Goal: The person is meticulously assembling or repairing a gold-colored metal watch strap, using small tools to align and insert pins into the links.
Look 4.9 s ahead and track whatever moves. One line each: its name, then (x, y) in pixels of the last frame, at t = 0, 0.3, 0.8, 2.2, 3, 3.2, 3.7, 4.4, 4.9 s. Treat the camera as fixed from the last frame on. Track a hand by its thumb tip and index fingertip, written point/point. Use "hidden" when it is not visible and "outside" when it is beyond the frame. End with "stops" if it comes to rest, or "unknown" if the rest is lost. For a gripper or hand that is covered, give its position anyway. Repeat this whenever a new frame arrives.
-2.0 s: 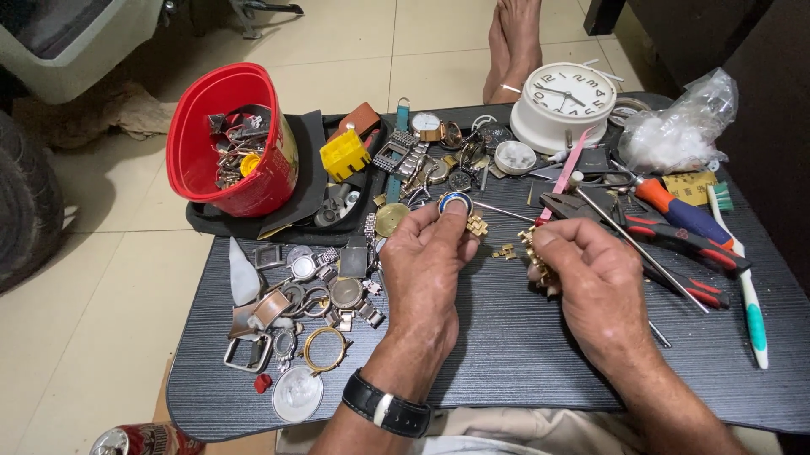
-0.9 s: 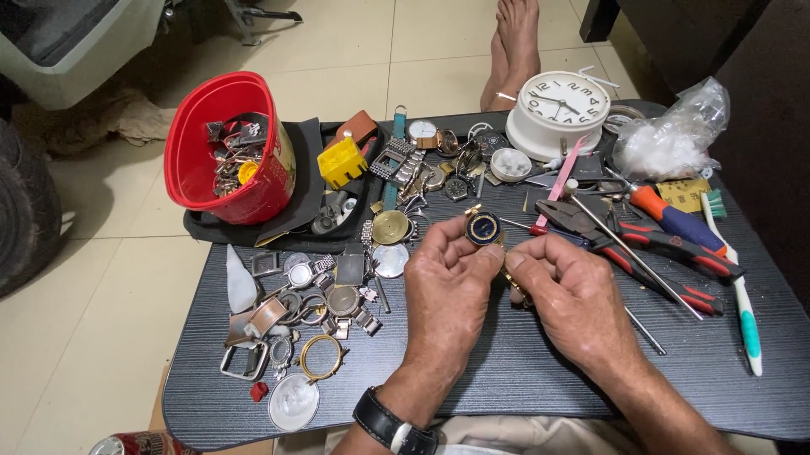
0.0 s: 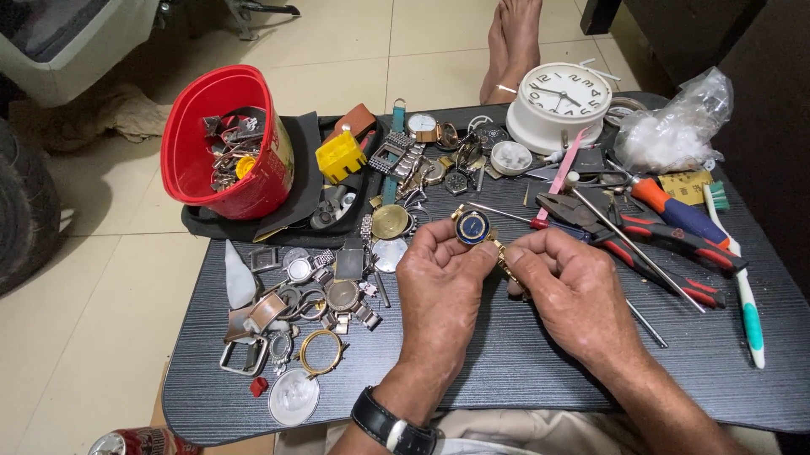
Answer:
gold watch case with blue dial: (472, 226) (465, 234) (436, 241) (505, 266) (513, 269) (516, 272) (515, 271) (487, 272) (507, 267)
gold metal watch strap section: (510, 272) (504, 271) hidden (531, 320) stops
small gold strap link: (501, 253) (501, 253) (501, 253) (505, 221) (503, 233) (503, 238) (504, 236) (492, 242) (518, 226)
left hand: (490, 255)/(472, 230) (485, 259)/(466, 232) (461, 264)/(440, 237) (516, 303)/(518, 268) (522, 312)/(523, 276) (522, 313)/(525, 279) (522, 313)/(525, 277) (502, 310)/(499, 275) (506, 307)/(503, 257)
right hand: (514, 257)/(506, 264) (516, 255)/(506, 247) (529, 255)/(524, 236) (522, 222)/(520, 206) (525, 231)/(530, 201) (523, 237)/(527, 204) (524, 238)/(527, 202) (507, 246)/(506, 219) (531, 233)/(530, 209)

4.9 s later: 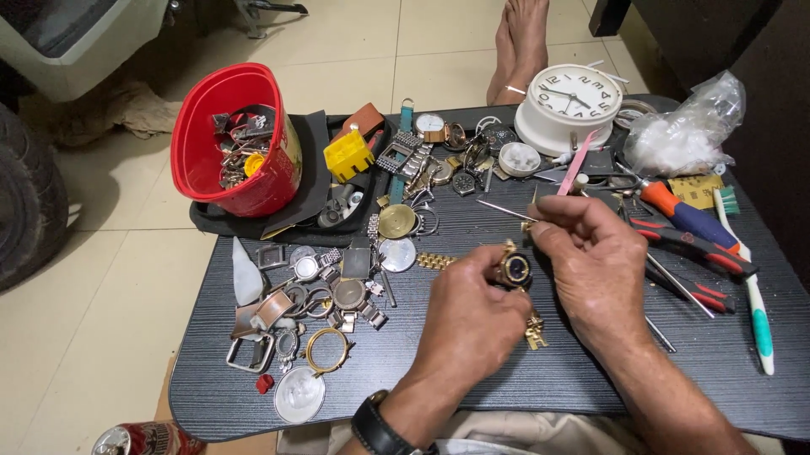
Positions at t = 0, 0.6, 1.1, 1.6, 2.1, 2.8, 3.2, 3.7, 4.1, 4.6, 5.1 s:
gold watch case with blue dial: (515, 268) (520, 258) (534, 247) stops
gold metal watch strap section: (435, 262) (435, 262) (444, 263) (452, 265) (477, 238) (508, 247) (507, 250) (486, 239) (490, 233) (491, 241) (511, 259)
small gold strap link: (526, 226) (554, 228) (562, 228) (554, 230) (548, 228) (521, 235) (516, 237) (553, 225) (553, 227) (547, 228) (557, 242)
left hand: (513, 308)/(511, 258) (526, 296)/(508, 239) (468, 268)/(478, 226) (438, 273)/(437, 264) (470, 227)/(474, 208) (504, 253)/(496, 237) (497, 249)/(498, 233) (484, 250)/(478, 227) (492, 244)/(481, 219) (485, 238)/(476, 222) (502, 268)/(512, 229)
right hand: (539, 234)/(538, 209) (568, 233)/(573, 210) (575, 234)/(579, 213) (564, 235)/(562, 207) (562, 233)/(554, 208) (532, 247)/(538, 222) (529, 247)/(536, 226) (565, 233)/(577, 215) (567, 234)/(577, 216) (559, 238)/(568, 219) (572, 247)/(575, 232)

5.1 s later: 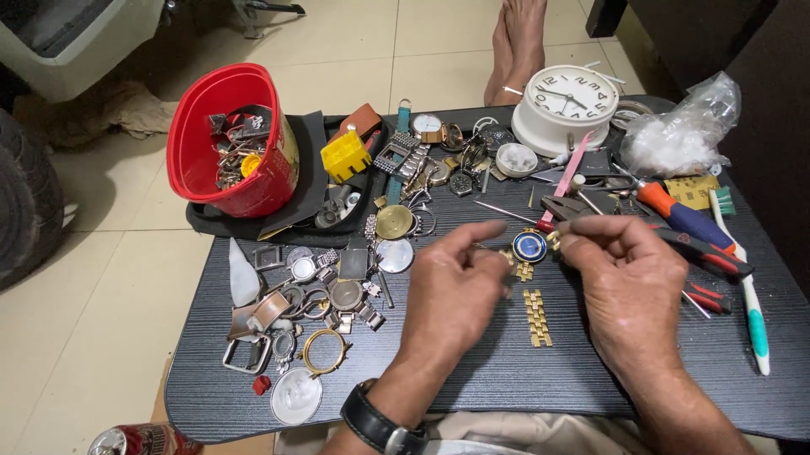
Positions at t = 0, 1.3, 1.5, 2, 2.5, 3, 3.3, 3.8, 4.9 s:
gold metal watch strap section: (506, 258) (519, 259) (519, 259) (517, 273) (496, 251) stops
small gold strap link: (553, 240) (523, 245) (521, 246) (525, 244) hidden hidden hidden hidden hidden
left hand: (497, 266)/(507, 228) (510, 267)/(513, 250) (513, 267)/(514, 250) (514, 267)/(517, 261) (491, 247)/(493, 236) (496, 256)/(496, 251) (495, 260)/(491, 249) (487, 260)/(489, 252) (486, 252)/(473, 222)
right hand: (567, 245)/(571, 230) (539, 252)/(541, 235) (537, 252)/(539, 236) (533, 257)/(545, 219) (518, 254)/(514, 252) (515, 257)/(510, 262) (513, 261)/(507, 266) (507, 269)/(502, 256) (507, 258)/(501, 261)

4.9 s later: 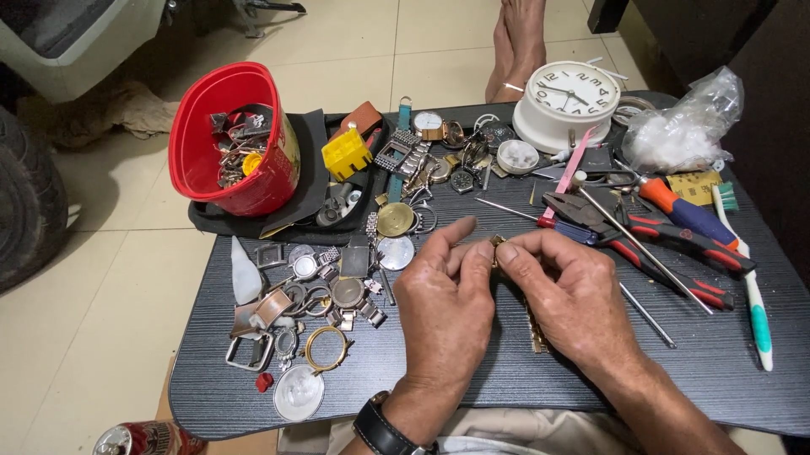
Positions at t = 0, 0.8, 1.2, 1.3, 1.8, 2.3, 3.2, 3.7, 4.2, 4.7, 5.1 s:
gold metal watch strap section: (496, 249) (514, 257) (507, 263) (508, 264) (504, 270) (498, 278) (494, 282) (460, 252) stops
left hand: (485, 253)/(472, 223) (493, 266)/(478, 227) (501, 263)/(479, 233) (501, 263)/(480, 232) (501, 269)/(490, 249) (496, 269)/(493, 259) (487, 260)/(487, 270) (449, 239)/(455, 250) (444, 239)/(453, 247) (439, 236)/(448, 243) (435, 236)/(446, 243)
right hand: (507, 259)/(501, 261) (524, 247)/(512, 251) (522, 247)/(509, 257) (525, 248)/(511, 258) (521, 253)/(512, 267) (514, 260)/(508, 270) (507, 265)/(501, 266) (518, 251)/(523, 246) (488, 250)/(496, 259) (491, 251)/(495, 254) (485, 248)/(490, 256)

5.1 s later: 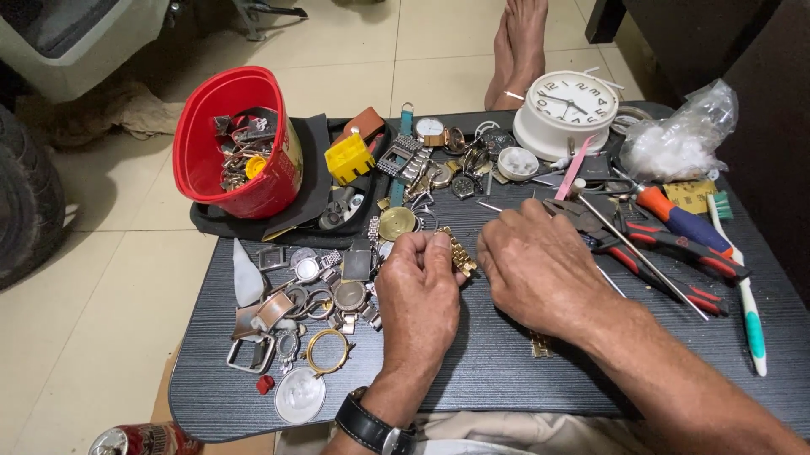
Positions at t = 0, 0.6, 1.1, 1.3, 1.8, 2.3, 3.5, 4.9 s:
gold metal watch strap section: (459, 254) (467, 253) (484, 257) (486, 258) (492, 270) (492, 269) (488, 265) (481, 253)
left hand: (439, 238)/(449, 245) (447, 238)/(458, 245) (469, 240)/(480, 254) (472, 241)/(482, 257) (478, 247)/(488, 260) (489, 251)/(486, 252) (478, 252)/(485, 255) (472, 243)/(481, 250)
right hand: (487, 250)/(492, 259) (508, 234)/(495, 221) (509, 241)/(518, 217) (508, 245)/(514, 224) (505, 237)/(491, 245) (506, 247)/(495, 261) (503, 250)/(493, 262) (510, 247)/(520, 222)

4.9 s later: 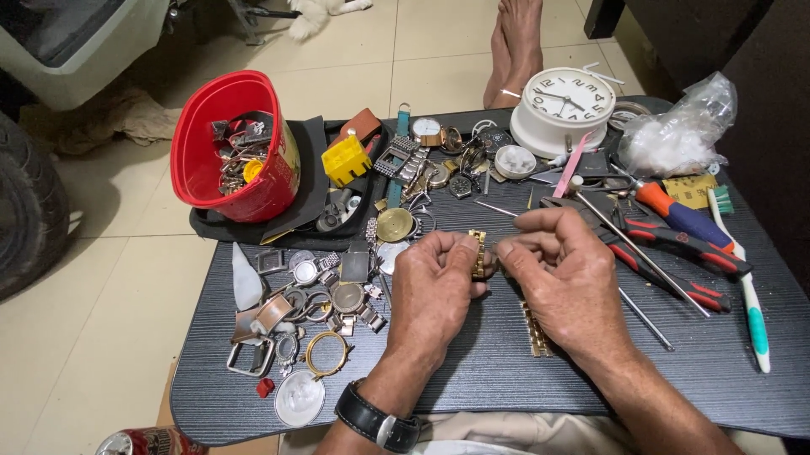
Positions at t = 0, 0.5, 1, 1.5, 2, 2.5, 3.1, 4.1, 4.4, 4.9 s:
right hand: (505, 248)/(515, 222) (499, 254)/(515, 232) (504, 252)/(515, 234) (511, 245)/(497, 233) (509, 247)/(499, 233) (507, 254)/(510, 233) (505, 255)/(522, 235) (505, 255)/(522, 237) (513, 248)/(526, 234) (513, 244)/(525, 231)

